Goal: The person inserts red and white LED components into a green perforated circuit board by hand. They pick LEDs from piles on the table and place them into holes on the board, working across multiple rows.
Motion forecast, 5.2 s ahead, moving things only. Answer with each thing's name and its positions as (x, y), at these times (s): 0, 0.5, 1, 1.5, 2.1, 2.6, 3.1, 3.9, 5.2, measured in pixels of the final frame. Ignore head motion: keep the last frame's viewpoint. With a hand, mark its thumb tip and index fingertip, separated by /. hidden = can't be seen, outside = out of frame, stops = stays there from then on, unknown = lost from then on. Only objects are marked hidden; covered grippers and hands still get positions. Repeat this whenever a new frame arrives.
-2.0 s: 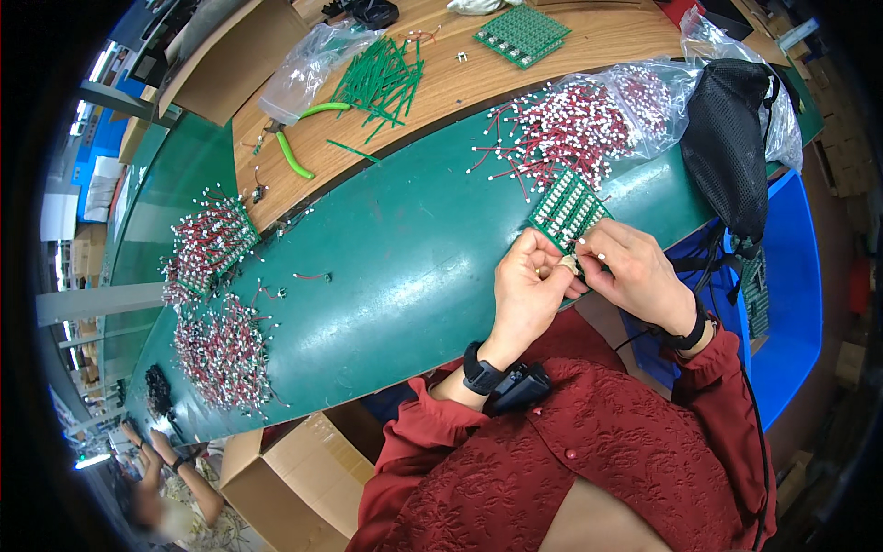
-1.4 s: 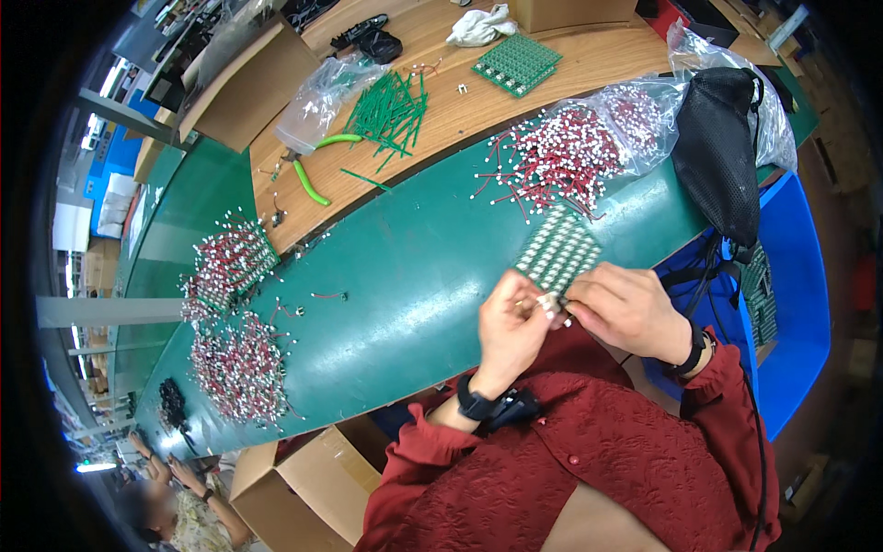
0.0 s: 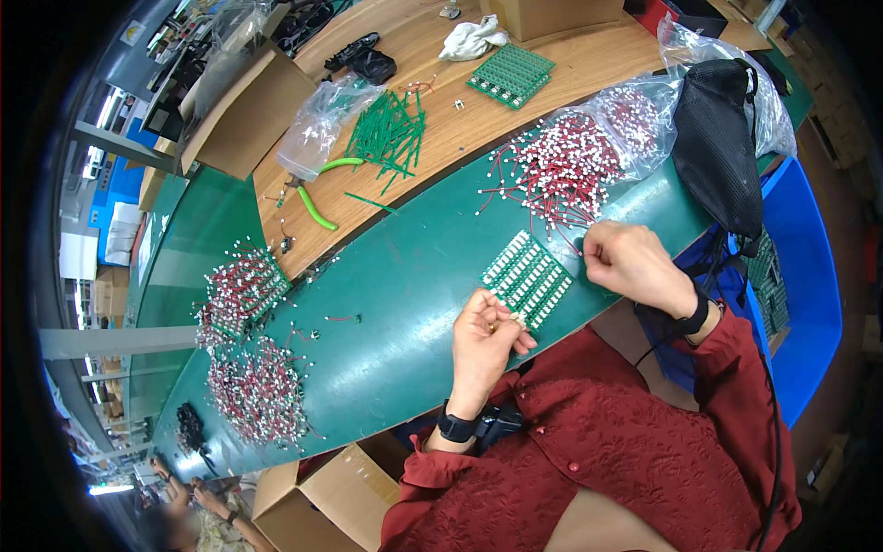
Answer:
green circuit board with white sockets: (527, 280) (560, 252) (562, 238) (562, 236) (563, 234) (568, 236) (572, 237) (563, 288) (568, 293)
red wire with white connectors: (579, 250) (607, 231) (600, 256) (600, 264) (598, 278) (589, 284) (584, 296) hidden hidden
left hand: (516, 317)/(504, 309) (551, 287)/(539, 282) (565, 284)/(548, 267) (568, 286)/(547, 263) (569, 287)/(549, 262) (576, 287)/(559, 271) (569, 290)/(551, 271) (538, 334)/(534, 312) (534, 200)/(532, 195)
right hand: (595, 260)/(597, 253) (601, 247)/(595, 246) (588, 270)/(587, 268) (590, 276)/(593, 269) (588, 282)/(595, 276) (590, 292)/(594, 283) (590, 303)/(592, 293) (612, 220)/(610, 213) (589, 190)/(589, 186)

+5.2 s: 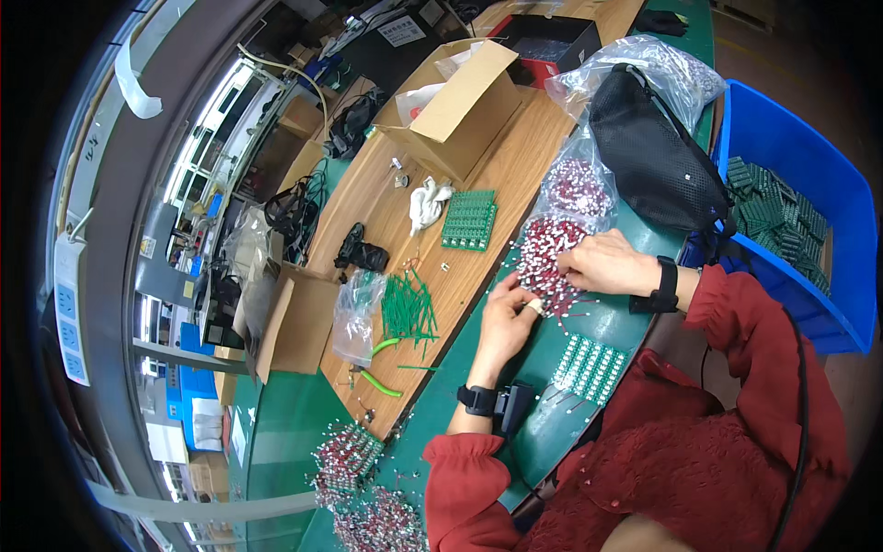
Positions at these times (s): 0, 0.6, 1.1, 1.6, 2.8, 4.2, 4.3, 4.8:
green circuit board with white sockets: (589, 368) (589, 368) (589, 368) (589, 368) (589, 368) (608, 347) stops
red wire with white connectors: hidden (541, 308) (573, 297) (585, 297) (589, 296) (602, 321) stops
left hand: (538, 306)/(536, 301) (527, 301)/(527, 297) (565, 314)/(569, 315) (571, 329)/(572, 316) (573, 319)/(578, 320) (583, 354)/(580, 349) stops
right hand: (573, 275)/(572, 271) (594, 267)/(570, 258) (568, 306)/(560, 301) (583, 305)/(581, 301) (581, 315)/(574, 312) (597, 336)/(595, 332) stops

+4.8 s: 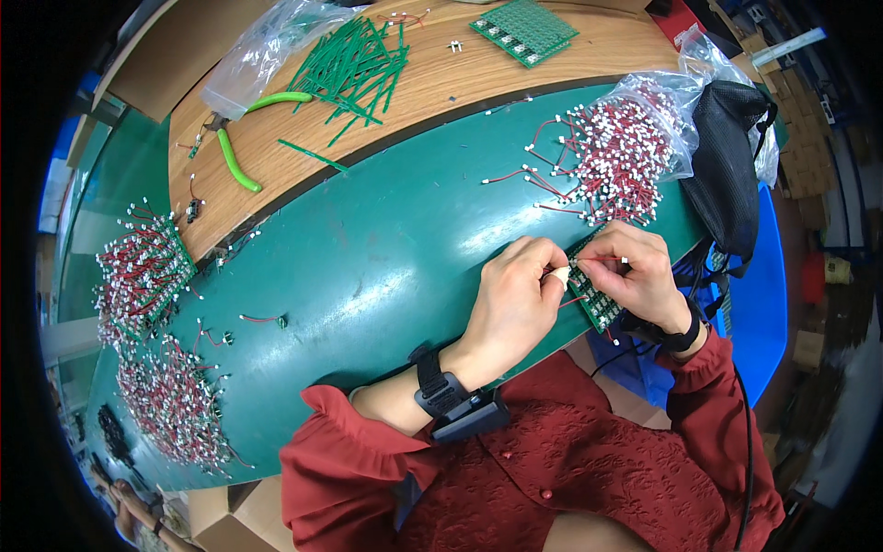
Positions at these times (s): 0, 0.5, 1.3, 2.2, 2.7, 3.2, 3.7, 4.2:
green circuit board with white sockets: (596, 291) (594, 291) (595, 293) (608, 284) (595, 306) (607, 273) (608, 290) (609, 294)
red wire with white connectors: hidden hidden hidden (654, 223) (644, 226) (632, 209) (603, 232) (612, 242)
left hand: (556, 272)/(557, 264) (559, 271)/(560, 263) (561, 268)/(561, 262) (549, 281)/(573, 265) (548, 277)/(574, 270) (545, 270)/(566, 255) (575, 267)/(579, 251) (577, 266)/(577, 254)
right hand: (584, 266)/(588, 260) (586, 265)/(590, 259) (588, 267)/(591, 258) (654, 238)/(656, 225) (645, 236)/(646, 235) (635, 214)/(632, 211) (608, 242)/(603, 237) (596, 256)/(597, 249)

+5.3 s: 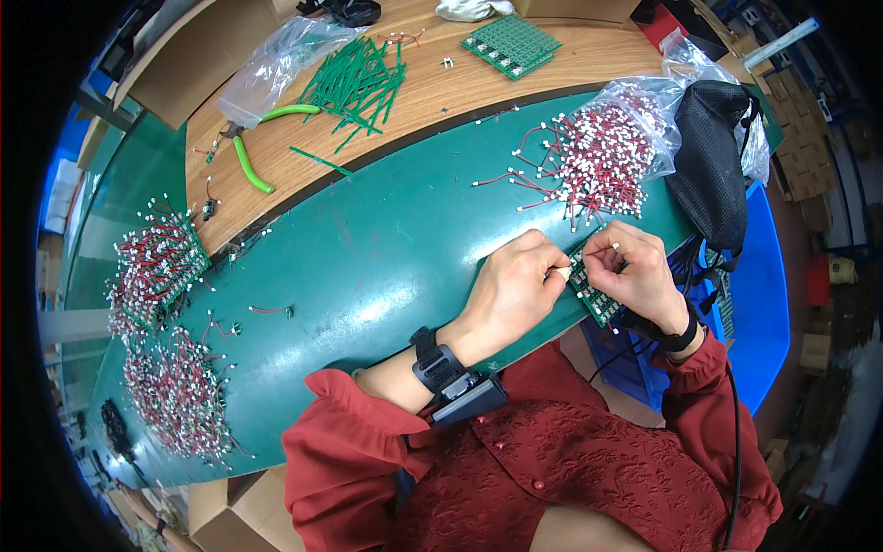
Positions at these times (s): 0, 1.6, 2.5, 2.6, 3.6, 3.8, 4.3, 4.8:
red wire with white connectors: hidden (640, 215) (653, 214) (650, 214) (639, 216) (649, 234) (606, 240) (606, 242)
left hand: (559, 270)/(561, 265) (550, 273)/(561, 265) (547, 275)/(559, 265) (548, 275)/(560, 265) (555, 292)/(584, 273) (560, 281)/(577, 264) stops
right hand: (590, 261)/(594, 254) (650, 223)/(649, 213) (645, 227)/(643, 227) (642, 225)/(639, 226) (627, 228)/(632, 230) (629, 245)/(634, 246) (591, 254)/(598, 253) (592, 254)/(597, 252)

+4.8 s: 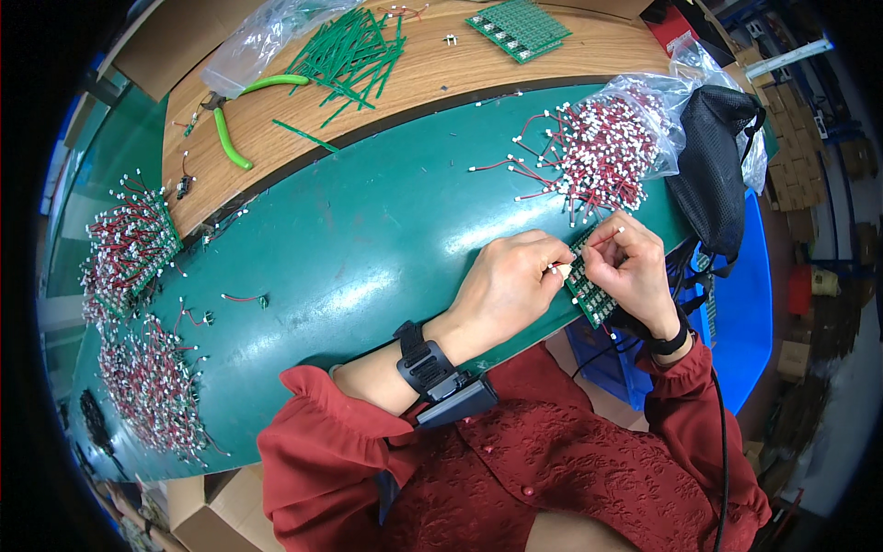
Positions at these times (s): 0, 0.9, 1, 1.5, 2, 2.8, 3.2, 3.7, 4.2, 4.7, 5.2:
red wire with white connectors: hidden hidden hidden hidden hidden (646, 225) (642, 232) (645, 232) (628, 235) stops
left hand: (555, 270)/(566, 259) (555, 269)/(567, 258) (554, 270)/(566, 259) (546, 269)/(556, 259) (549, 271)/(556, 263) (547, 269)/(558, 260) (547, 269)/(560, 261) (550, 276)/(576, 258) (551, 289)/(582, 273) stops
right hand: (587, 251)/(594, 249) (586, 253)/(594, 247) (586, 253)/(593, 250) (577, 270)/(582, 264) (640, 205)/(642, 195) (660, 234)/(662, 226) (641, 231)/(639, 229) (635, 236)/(634, 234) (606, 248)/(606, 246) stops

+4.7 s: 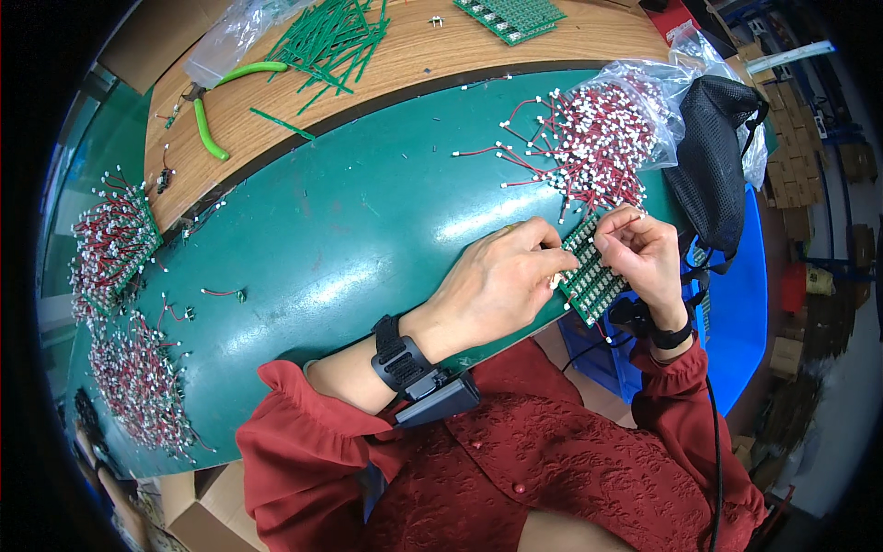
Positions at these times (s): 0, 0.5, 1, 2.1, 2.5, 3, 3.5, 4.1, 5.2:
red wire with white connectors: (621, 225) (622, 227) (611, 231) (599, 237) (600, 234) (603, 233) (597, 233) (589, 233) hidden
left hand: (544, 281)/(573, 265) (541, 282)/(571, 263) (544, 274)/(565, 258) (543, 274)/(564, 260) (544, 273)/(563, 258) (554, 271)/(562, 262) (548, 272)/(562, 260) (544, 271)/(562, 259) (538, 277)/(550, 266)
right hand: (596, 240)/(598, 238) (594, 242)/(596, 238) (590, 240)/(590, 234) (584, 245)/(589, 241) (584, 247)/(589, 240) (586, 246)/(592, 241) (582, 246)/(589, 238) (584, 243)/(587, 237) (619, 227)/(627, 223)

